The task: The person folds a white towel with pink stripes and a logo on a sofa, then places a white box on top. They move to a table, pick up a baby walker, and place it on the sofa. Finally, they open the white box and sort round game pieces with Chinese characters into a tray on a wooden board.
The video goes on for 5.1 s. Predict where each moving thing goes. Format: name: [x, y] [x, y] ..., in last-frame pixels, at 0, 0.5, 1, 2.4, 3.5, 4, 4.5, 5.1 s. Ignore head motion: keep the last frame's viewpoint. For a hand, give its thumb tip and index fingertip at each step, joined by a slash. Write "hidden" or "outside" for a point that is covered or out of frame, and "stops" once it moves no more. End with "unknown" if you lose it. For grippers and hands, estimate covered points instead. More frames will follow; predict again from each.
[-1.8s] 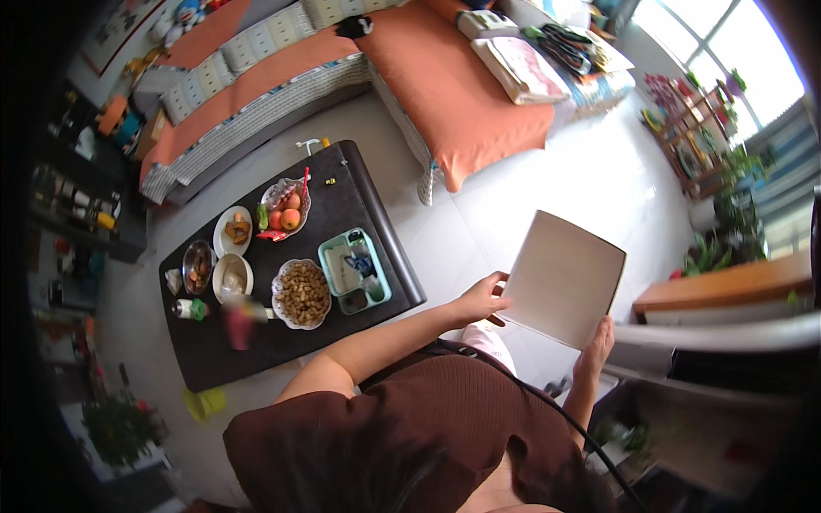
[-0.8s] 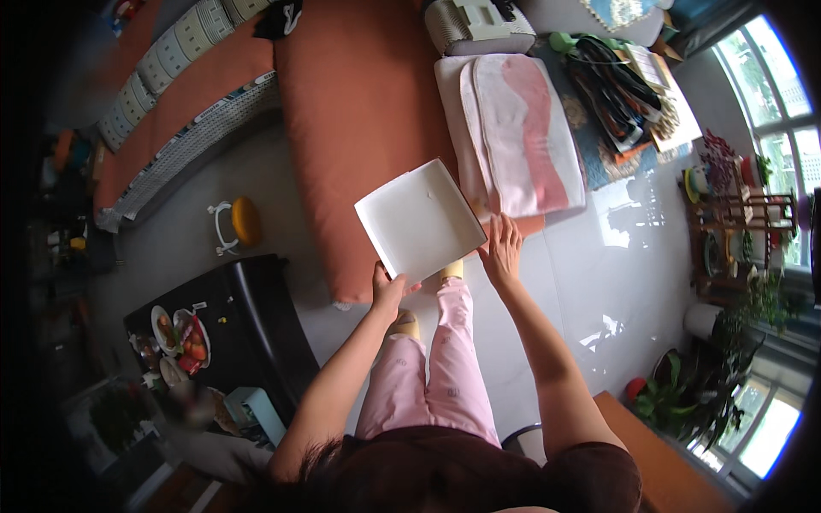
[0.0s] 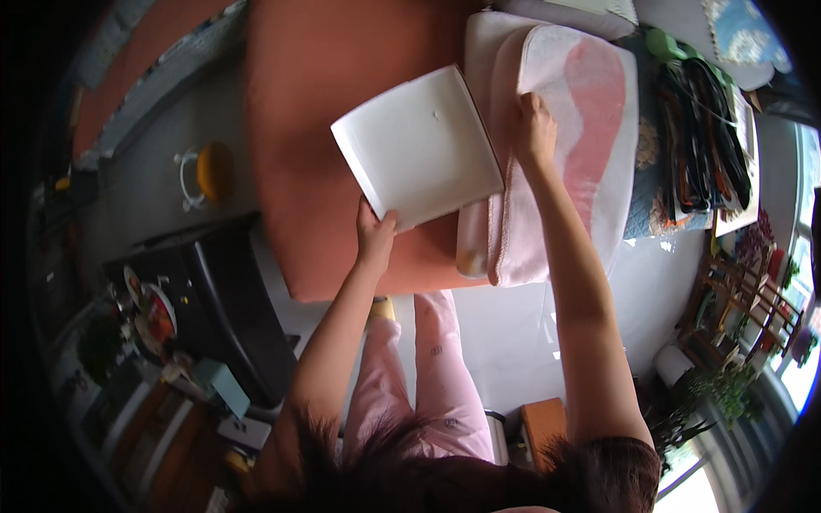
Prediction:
white square box lid: [418, 147] [409, 126] [409, 126] hidden hidden hidden hidden hidden
yellow wheeled stool: [205, 174] [205, 174] [205, 174] [205, 174] [117, 144] [90, 214] [94, 250] [95, 264]
off-white cleaning rag: [111, 288] [111, 288] [111, 288] [111, 288] [111, 288] [111, 288] [111, 288] [90, 278]
left hand: [393, 208]/[382, 186] [364, 199]/[325, 189] [340, 287]/[304, 263] [172, 192]/[176, 186] [82, 183]/[88, 185] [67, 232]/[69, 235] [74, 258]/[74, 262] [76, 272]/[77, 275]
right hand: [517, 105]/[523, 105] [418, 311]/[407, 289] [340, 301]/[327, 284] [195, 185]/[186, 184] [88, 120]/[87, 127] [60, 183]/[62, 185] [100, 276]/[99, 283] [89, 281]/[91, 281]

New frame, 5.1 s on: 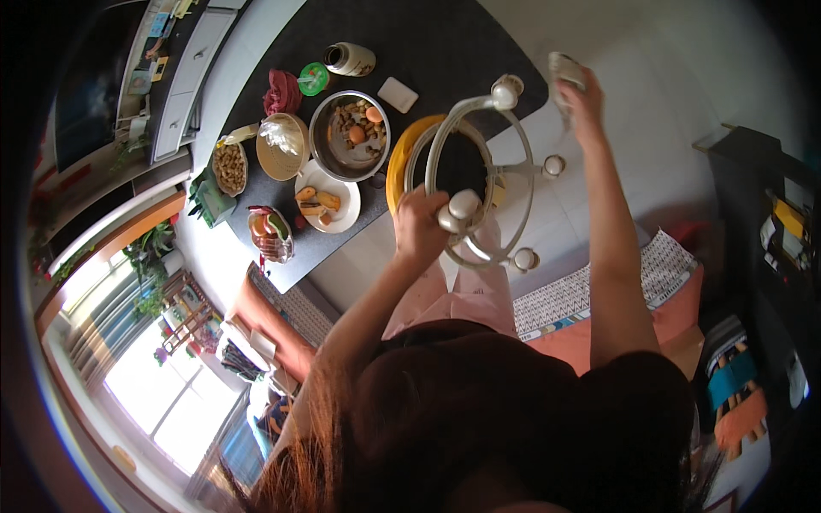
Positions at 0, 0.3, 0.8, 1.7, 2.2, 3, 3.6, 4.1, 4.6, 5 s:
yellow wheeled stool: [459, 178] [526, 158] [564, 265] [553, 286] [629, 322] [674, 407] [667, 400] stops
off-white cleaning rag: [566, 77] [527, 250] [669, 378] [659, 358] [579, 410] [592, 416] [597, 420] [529, 402] [391, 341] [339, 324]
left hand: [457, 213]/[446, 210] [524, 218]/[517, 206] [523, 299]/[487, 299] [499, 231]/[494, 234] [610, 286]/[619, 284] [697, 395]/[699, 389] [678, 390]/[687, 382] [579, 399]/[579, 396] [428, 394]/[443, 385] [357, 382]/[361, 380]
right hand: [558, 79]/[563, 70] [502, 278]/[519, 248] [672, 384]/[700, 375] [679, 372]/[688, 361] [567, 402]/[596, 420] [594, 425]/[600, 415] [589, 431]/[592, 420] [520, 415]/[515, 404] [380, 348]/[379, 341] [331, 328]/[330, 319]

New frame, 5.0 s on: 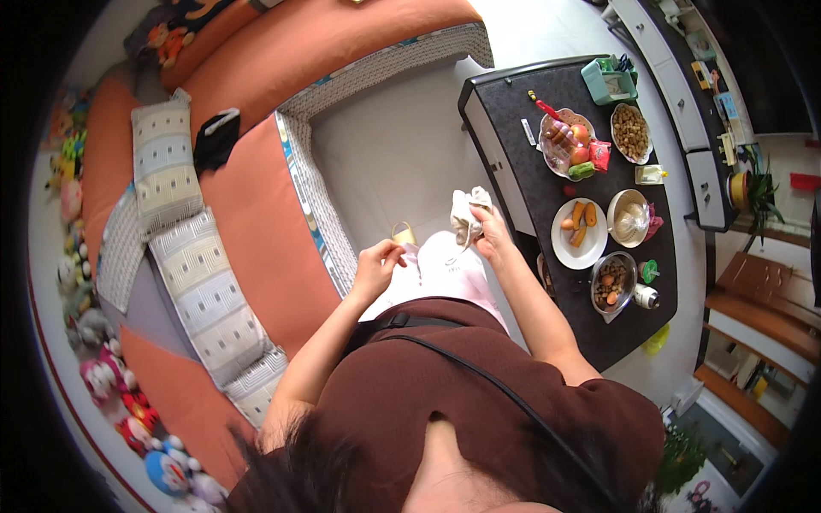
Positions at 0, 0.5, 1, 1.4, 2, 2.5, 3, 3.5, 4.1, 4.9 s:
off-white cleaning rag: [468, 214] [452, 114] [451, 118] [474, 130] [521, 141] [536, 129] [493, 142] [456, 160] [466, 301] [579, 385]
narrow white printed packet: [529, 131] [529, 131] [518, 129] [531, 179] [545, 206] [554, 180] [547, 163] [480, 176] [488, 327] [613, 395]
white fruit basket: [570, 144] [570, 144] [570, 144] [570, 144] [571, 138] [582, 135] stops
left hand: [398, 249]/[400, 255] [458, 110]/[451, 101] [459, 112]/[460, 113] [483, 121]/[485, 125] [539, 132]/[541, 135] [559, 119]/[555, 124] [512, 131]/[512, 137] [470, 169]/[471, 170] [481, 314]/[479, 310] [596, 383]/[590, 381]
right hand: [470, 207]/[474, 199] [456, 114]/[458, 111] [519, 136]/[520, 136] [531, 177]/[534, 181] [534, 191]/[534, 190] [541, 167]/[542, 168] [537, 157]/[526, 157] [487, 178]/[508, 172] [479, 342]/[480, 340] [601, 405]/[601, 401]

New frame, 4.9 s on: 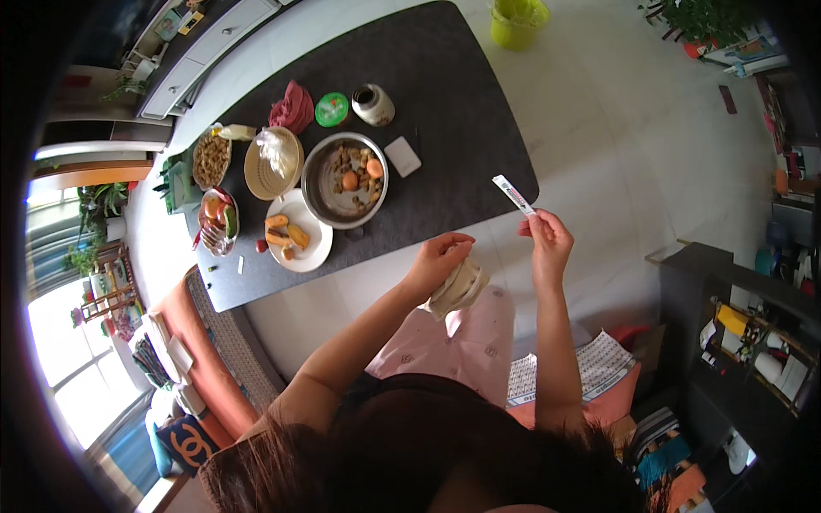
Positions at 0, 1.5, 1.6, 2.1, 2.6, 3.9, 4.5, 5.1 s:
off-white cleaning rag: [455, 287] [517, 45] [519, 41] [450, 451] [331, 413] hidden hidden hidden
left hand: [468, 244]/[473, 244] [532, 36]/[495, 51] [570, 27]/[501, 25] [421, 459]/[422, 453] [325, 428]/[325, 407] [247, 432]/[248, 427] [309, 456]/[307, 454] [286, 468]/[289, 468]
right hand: [534, 218]/[530, 213] [550, 42]/[514, 43] [559, 29]/[513, 49] [504, 421]/[478, 419] [353, 410]/[332, 417] [194, 366]/[198, 362] [231, 414]/[234, 412] [228, 425]/[232, 424]

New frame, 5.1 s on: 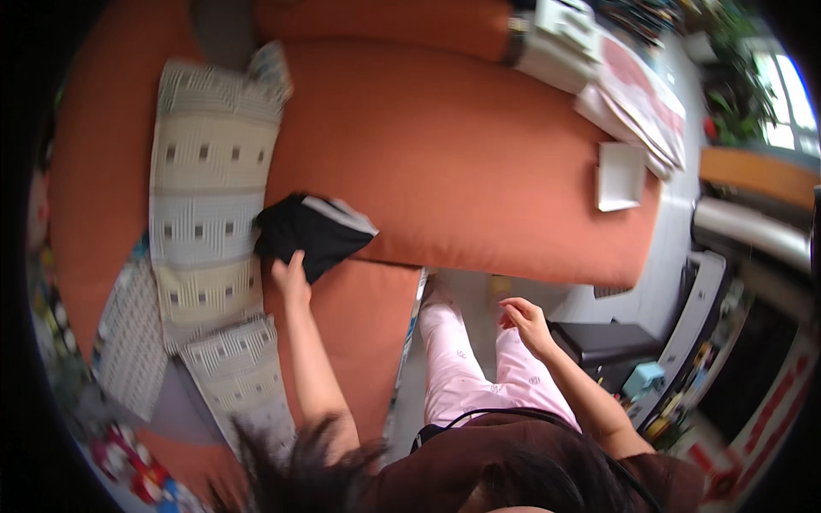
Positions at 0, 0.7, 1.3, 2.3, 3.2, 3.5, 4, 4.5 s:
white square box lid: [621, 176] [621, 176] [620, 179] [734, 286] [756, 158] [738, 105] [711, 43] [682, 1]
folded black shorts: [312, 233] [663, 128] [628, 98] stops
left hand: [300, 249]/[292, 241] [677, 136]/[674, 118] [584, 174]/[561, 171] [712, 283]/[708, 280] [736, 165]/[731, 150] [723, 123]/[715, 113] [707, 69]/[695, 63] [688, 26]/[677, 27]
right hand: [508, 306]/[500, 307] [610, 309]/[603, 306] [621, 321]/[615, 320] [724, 308]/[724, 303] [758, 162]/[751, 159] [737, 92]/[734, 88] [665, 5]/[662, 0] outside

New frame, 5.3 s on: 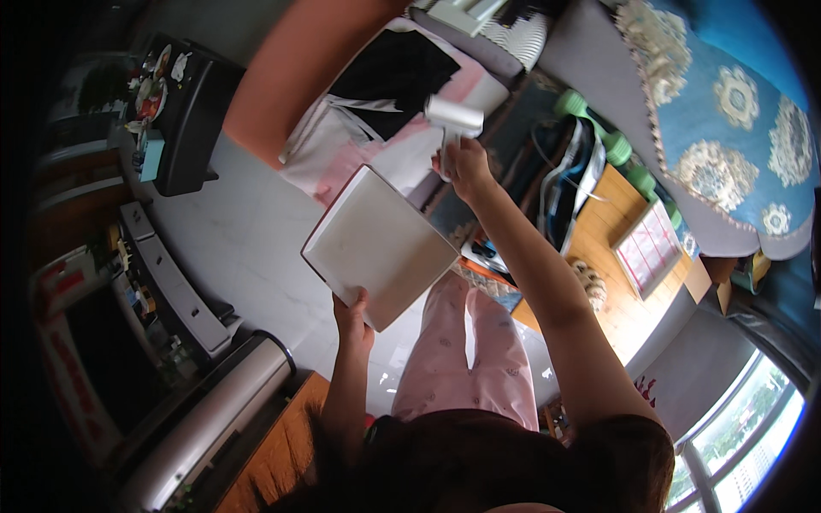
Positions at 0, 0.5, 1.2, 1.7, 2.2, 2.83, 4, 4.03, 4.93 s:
white square box lid: [380, 246] [436, 194] [670, 301] [649, 311] stops
white lint roller: [453, 124] [413, 49] stops
round chess piece with black horse character: hidden hidden [579, 299] [579, 299] [556, 293] [570, 303] [619, 242] [618, 245] [625, 223]
round chess piece with black character: hidden hidden hidden hidden [583, 310] hidden [640, 216] stops
round chess piece with red character: hidden hidden hidden hidden hidden [610, 291] [655, 229] [657, 226] [657, 218]
left hand: [367, 287]/[344, 270] [381, 231]/[367, 203] [616, 232]/[610, 219] [578, 311]/[588, 280] [563, 305]/[563, 283] [566, 307]/[579, 292] [628, 255]/[631, 235] [627, 257]/[630, 238] [591, 248]/[597, 240]
right hand: [447, 142]/[444, 136] [495, 181]/[481, 173] [660, 329]/[660, 330] [616, 335]/[613, 335] [574, 317]/[586, 284] [603, 294]/[614, 278] [657, 228]/[652, 223] [658, 224]/[654, 220] [633, 233]/[634, 234]

